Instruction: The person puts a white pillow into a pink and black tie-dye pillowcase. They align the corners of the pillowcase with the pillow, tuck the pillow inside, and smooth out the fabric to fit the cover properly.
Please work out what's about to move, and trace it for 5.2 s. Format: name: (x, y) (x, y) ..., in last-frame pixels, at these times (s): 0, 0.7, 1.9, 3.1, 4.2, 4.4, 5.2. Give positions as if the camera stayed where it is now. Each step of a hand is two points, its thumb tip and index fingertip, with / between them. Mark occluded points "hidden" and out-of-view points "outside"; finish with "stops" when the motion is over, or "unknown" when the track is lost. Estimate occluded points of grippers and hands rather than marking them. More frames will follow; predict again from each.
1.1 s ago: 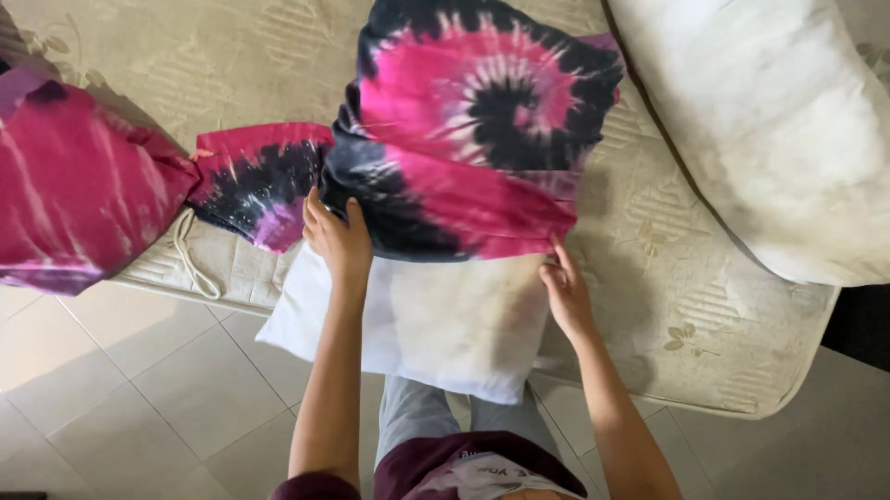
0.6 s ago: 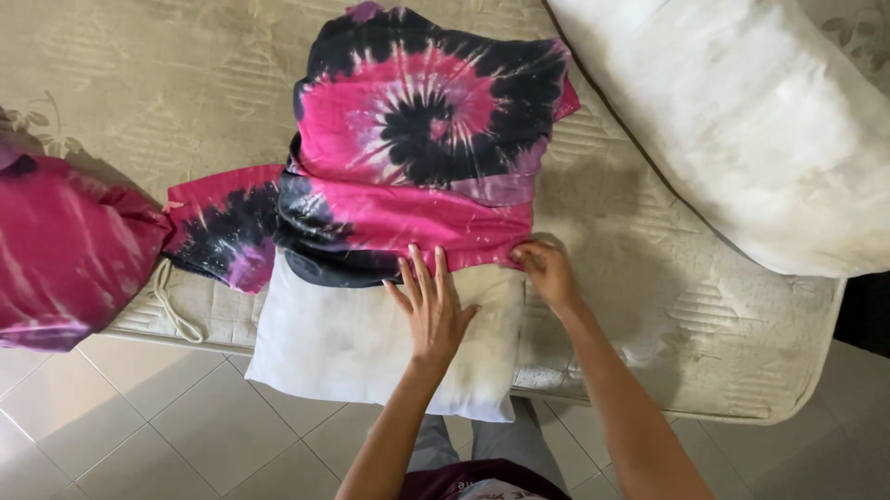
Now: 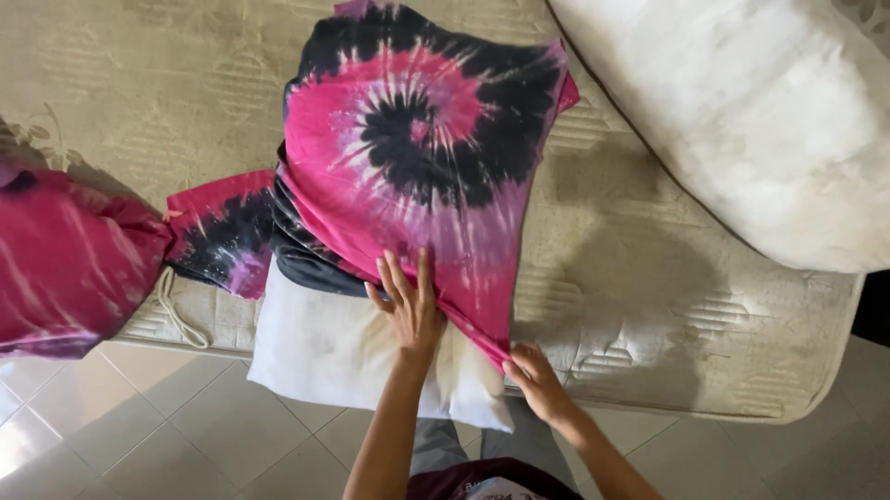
pink and black tie-dye pillowcase: (417, 167) (426, 189) (468, 193) (450, 199) (499, 194) (485, 243) (478, 230)
white rectangular pillow: (362, 350) (361, 370) (412, 391) (458, 389) (486, 386) (455, 457) (492, 437)
left hand: (448, 280)/(424, 251) (463, 346)/(458, 345) (318, 309)/(349, 298) (371, 294)/(371, 312) (432, 325)/(398, 277) (366, 328)/(385, 282) (407, 342)/(387, 320)
right hand: (501, 350)/(489, 347) (505, 233)/(505, 232) (388, 303)/(385, 301) (558, 325)/(548, 325) (487, 265)/(491, 258) (458, 395)/(473, 415) (420, 381)/(417, 378)

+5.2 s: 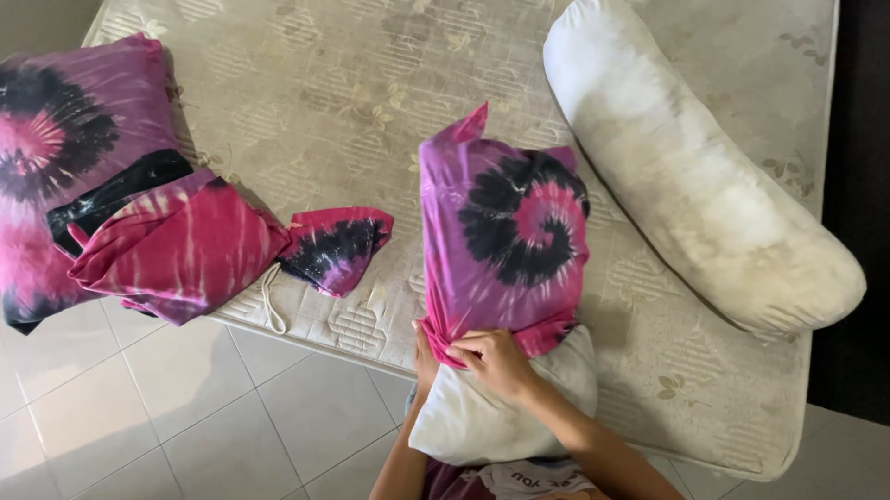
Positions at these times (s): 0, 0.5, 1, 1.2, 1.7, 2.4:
pink and black tie-dye pillowcase: (503, 247) (443, 254) (437, 237) (439, 244) (436, 258) (441, 257)
white rectangular pillow: (501, 414) (470, 395) (466, 373) (463, 384) (457, 397) (435, 406)
left hand: (440, 332)/(422, 320) (360, 350)/(342, 349) (470, 295)/(455, 266) (457, 287)/(439, 264) (396, 296)/(389, 291) (374, 293)/(368, 290)
right hand: (451, 348)/(448, 348) (539, 297)/(532, 280) (503, 271)/(498, 267) (485, 345)/(487, 348) (486, 302)/(485, 289) (428, 297)/(425, 296)

